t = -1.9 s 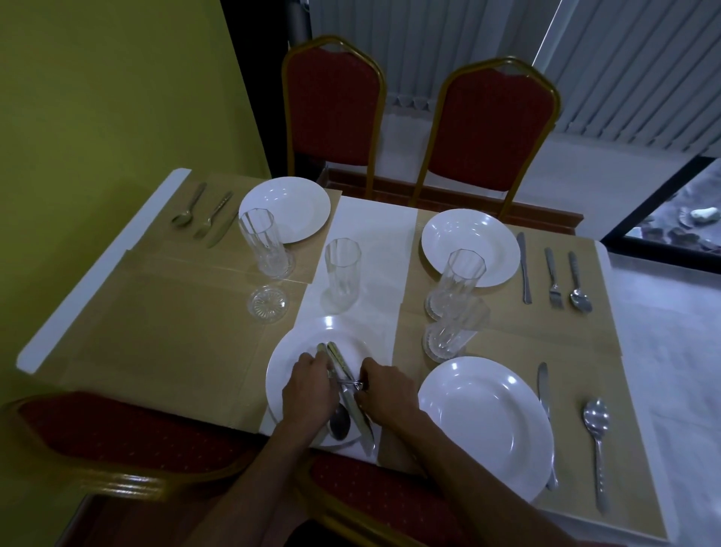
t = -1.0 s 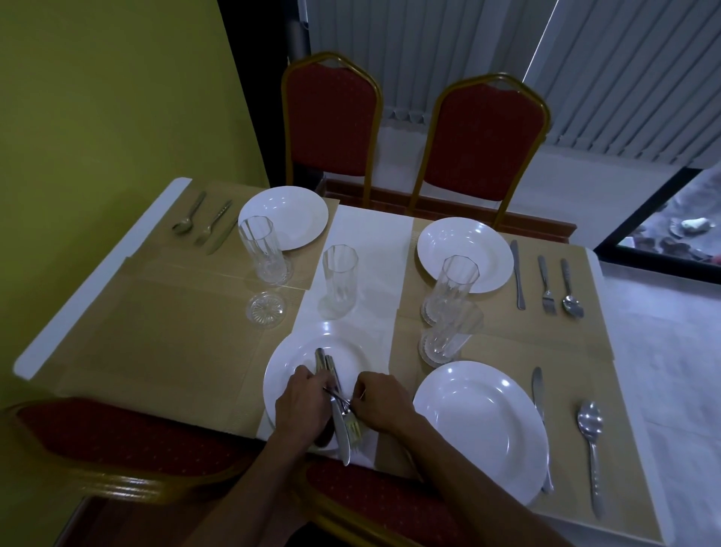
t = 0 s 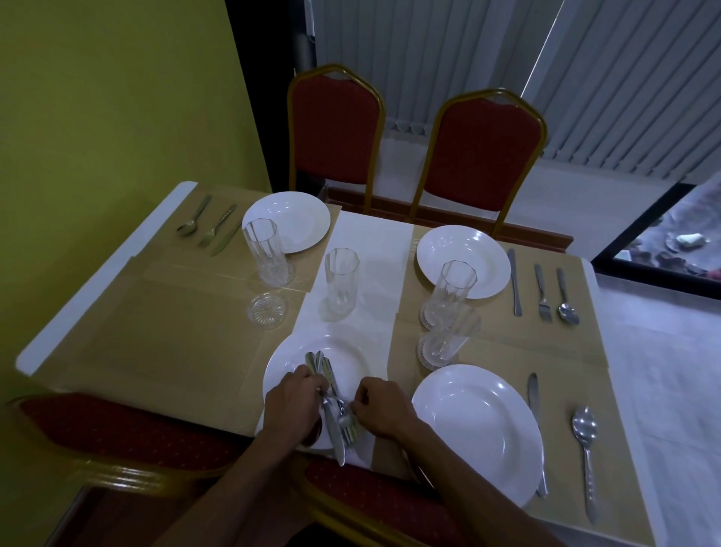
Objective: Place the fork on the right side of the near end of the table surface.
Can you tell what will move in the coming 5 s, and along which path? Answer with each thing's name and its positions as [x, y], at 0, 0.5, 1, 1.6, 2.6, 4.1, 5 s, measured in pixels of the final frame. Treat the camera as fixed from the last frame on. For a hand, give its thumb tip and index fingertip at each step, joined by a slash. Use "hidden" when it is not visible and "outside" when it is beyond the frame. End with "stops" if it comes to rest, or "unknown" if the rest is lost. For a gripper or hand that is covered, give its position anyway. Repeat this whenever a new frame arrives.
silver fork: [336, 398] [342, 380] [353, 369] [356, 369] [353, 356] [424, 360] [634, 462]
left hand: [316, 390]/[327, 386] [308, 381]/[320, 380] [333, 387]/[342, 381] [337, 407]/[343, 412] [340, 397]/[347, 398] [428, 414]/[436, 417] [607, 475]/[610, 472]
right hand: [353, 398]/[359, 403] [361, 376]/[374, 356] [358, 364]/[360, 366] [366, 348]/[366, 358] [352, 376]/[351, 381] [432, 385]/[431, 388] [636, 461]/[642, 470]

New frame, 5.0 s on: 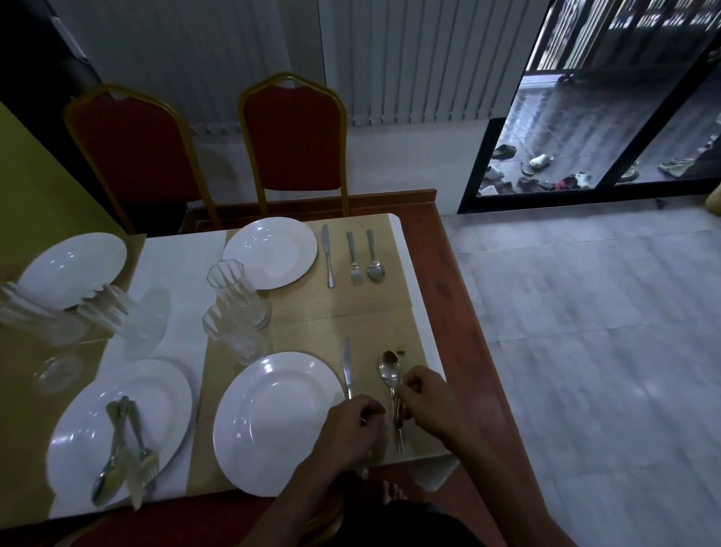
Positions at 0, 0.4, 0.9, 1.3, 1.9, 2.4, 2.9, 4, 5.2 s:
silver fork: [400, 389] [413, 377] [418, 372] [417, 374] [415, 371] [443, 355] [456, 362] [456, 355] [394, 393]
silver spoon: [393, 396] [393, 396] [393, 396] [392, 393] [393, 391] [417, 391] stops
left hand: [378, 410]/[386, 406] [398, 405]/[391, 405] [401, 406]/[391, 400] [401, 405]/[390, 397] [396, 400]/[389, 397] [416, 404]/[411, 408] [422, 400]/[419, 409] [424, 396]/[425, 404] [397, 390]/[394, 400]
right hand: [401, 388]/[406, 394] [415, 390]/[422, 390] [415, 391]/[424, 389] [413, 392]/[420, 384] [412, 390]/[421, 387] [434, 374]/[443, 378] [448, 384]/[458, 387] [445, 378]/[458, 380] [422, 392]/[426, 389]

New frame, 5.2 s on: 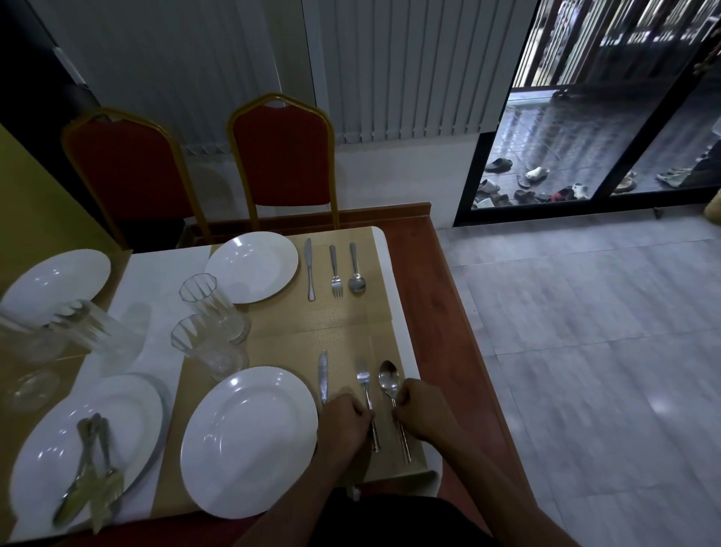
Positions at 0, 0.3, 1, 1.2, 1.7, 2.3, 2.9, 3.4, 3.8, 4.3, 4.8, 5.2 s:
silver spoon: [395, 408] [398, 409] [397, 402] [396, 399] stops
left hand: [371, 406]/[369, 416] [366, 414]/[364, 426] [369, 418]/[368, 431] [369, 416]/[368, 430] [368, 415]/[369, 427] [365, 413]/[367, 424] [365, 414]/[366, 425] [366, 413]/[367, 425] [364, 414]/[364, 422] [364, 414]/[364, 429] [365, 413]/[359, 419] [354, 408]/[355, 415]
right hand: [398, 407]/[401, 404] [399, 412]/[409, 412] [396, 406]/[406, 411] [397, 403]/[404, 405] [396, 405]/[404, 405] [396, 404]/[403, 404] [394, 402]/[403, 404] [394, 402]/[403, 404] [394, 402]/[404, 404] [393, 399]/[403, 403] [392, 401]/[403, 403] [398, 388]/[405, 397]

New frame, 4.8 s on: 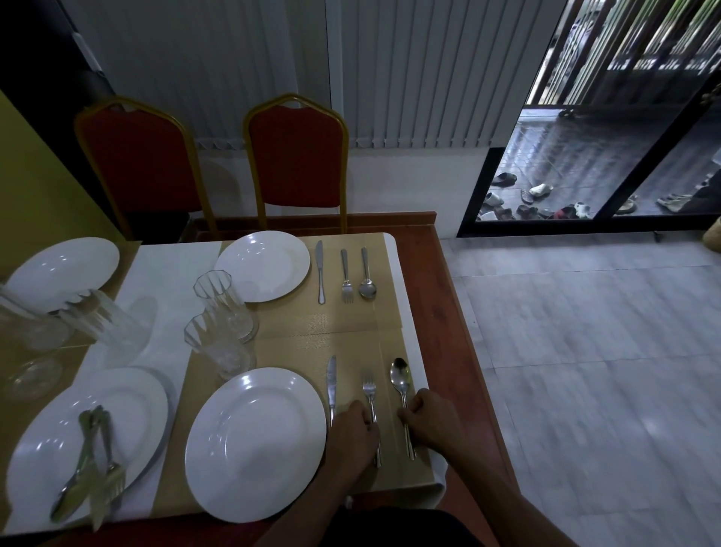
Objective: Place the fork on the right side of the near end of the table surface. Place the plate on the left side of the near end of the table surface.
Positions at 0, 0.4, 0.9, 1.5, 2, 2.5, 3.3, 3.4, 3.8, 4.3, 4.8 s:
white dinner plate: [88, 445] [88, 445] [88, 445] [88, 445] [88, 445] [90, 446] [28, 448] outside outside outside outside
left hand: [374, 421]/[369, 427] [364, 416]/[365, 423] [305, 419]/[308, 415] [163, 433]/[171, 427] [11, 484]/[18, 473] [5, 478]/[19, 467] outside outside outside outside outside
right hand: [401, 410]/[411, 413] [407, 397]/[414, 407] [334, 396]/[338, 404] [193, 418]/[197, 424] [135, 439]/[164, 418] [140, 429]/[171, 403] [90, 436]/[96, 425] [60, 440]/[66, 428] outside outside [67, 345]/[135, 325]

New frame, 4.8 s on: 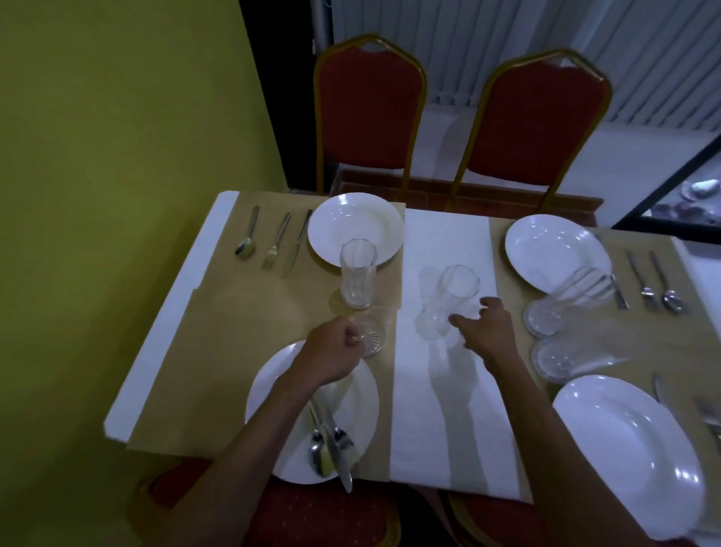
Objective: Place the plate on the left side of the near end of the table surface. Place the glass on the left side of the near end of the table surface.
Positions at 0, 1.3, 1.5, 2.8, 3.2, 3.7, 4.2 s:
clear tall drinking glass: [449, 300] [363, 320] stops
silver spoon: [317, 432] [317, 432] [317, 432] [307, 431] [307, 428] [248, 420] [184, 389]
silver fork: [335, 426] [335, 426] [335, 426] [335, 426] [336, 419] [339, 422] [288, 389]
left hand: [359, 341]/[358, 335] [333, 344]/[338, 311] [308, 362]/[320, 333] [302, 420]/[311, 416] [294, 417]/[301, 414] [250, 431]/[248, 430] [192, 387]/[190, 385]
right hand: [444, 319]/[475, 304] [361, 347]/[371, 306] [374, 346]/[388, 320] [340, 414]/[342, 421] [338, 405]/[337, 406] [331, 415]/[325, 420] [296, 385]/[285, 380]

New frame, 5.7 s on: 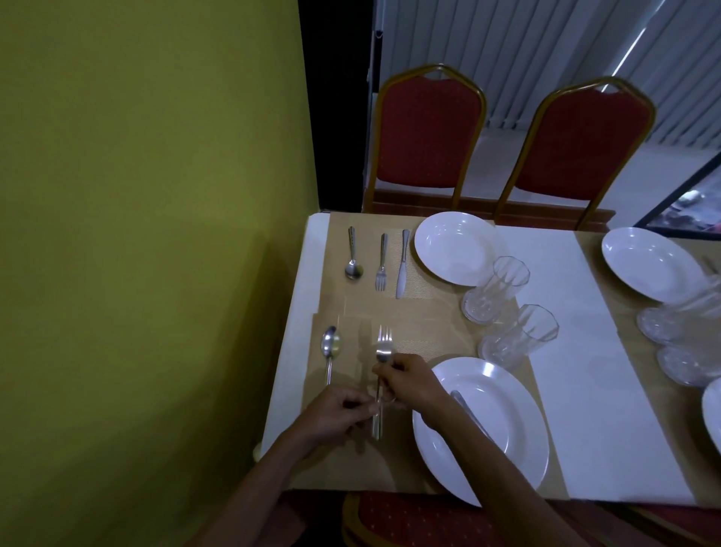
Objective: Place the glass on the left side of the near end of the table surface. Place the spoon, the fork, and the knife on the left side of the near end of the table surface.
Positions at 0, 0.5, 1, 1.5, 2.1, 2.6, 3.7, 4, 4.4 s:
silver fork: [381, 381] [359, 370] [362, 373] [360, 368] [365, 366] stops
silver table knife: [478, 425] [478, 425] [478, 425] [478, 425] [478, 425] [490, 446] [460, 399] [414, 367] [403, 359]
left hand: [375, 405]/[381, 412] [360, 388]/[363, 398] [323, 372]/[323, 373] [329, 378]/[328, 375] [322, 374]/[325, 375] [388, 386]/[394, 382] [433, 396]/[433, 405] [400, 392]/[408, 403] [398, 391]/[407, 405]
right hand: [379, 366]/[380, 382] [356, 354]/[355, 367] [359, 363]/[362, 368] [352, 362]/[361, 372] [386, 364]/[384, 370] [463, 389]/[472, 409] [453, 395]/[447, 390] [440, 367]/[439, 361] [400, 364]/[402, 382]

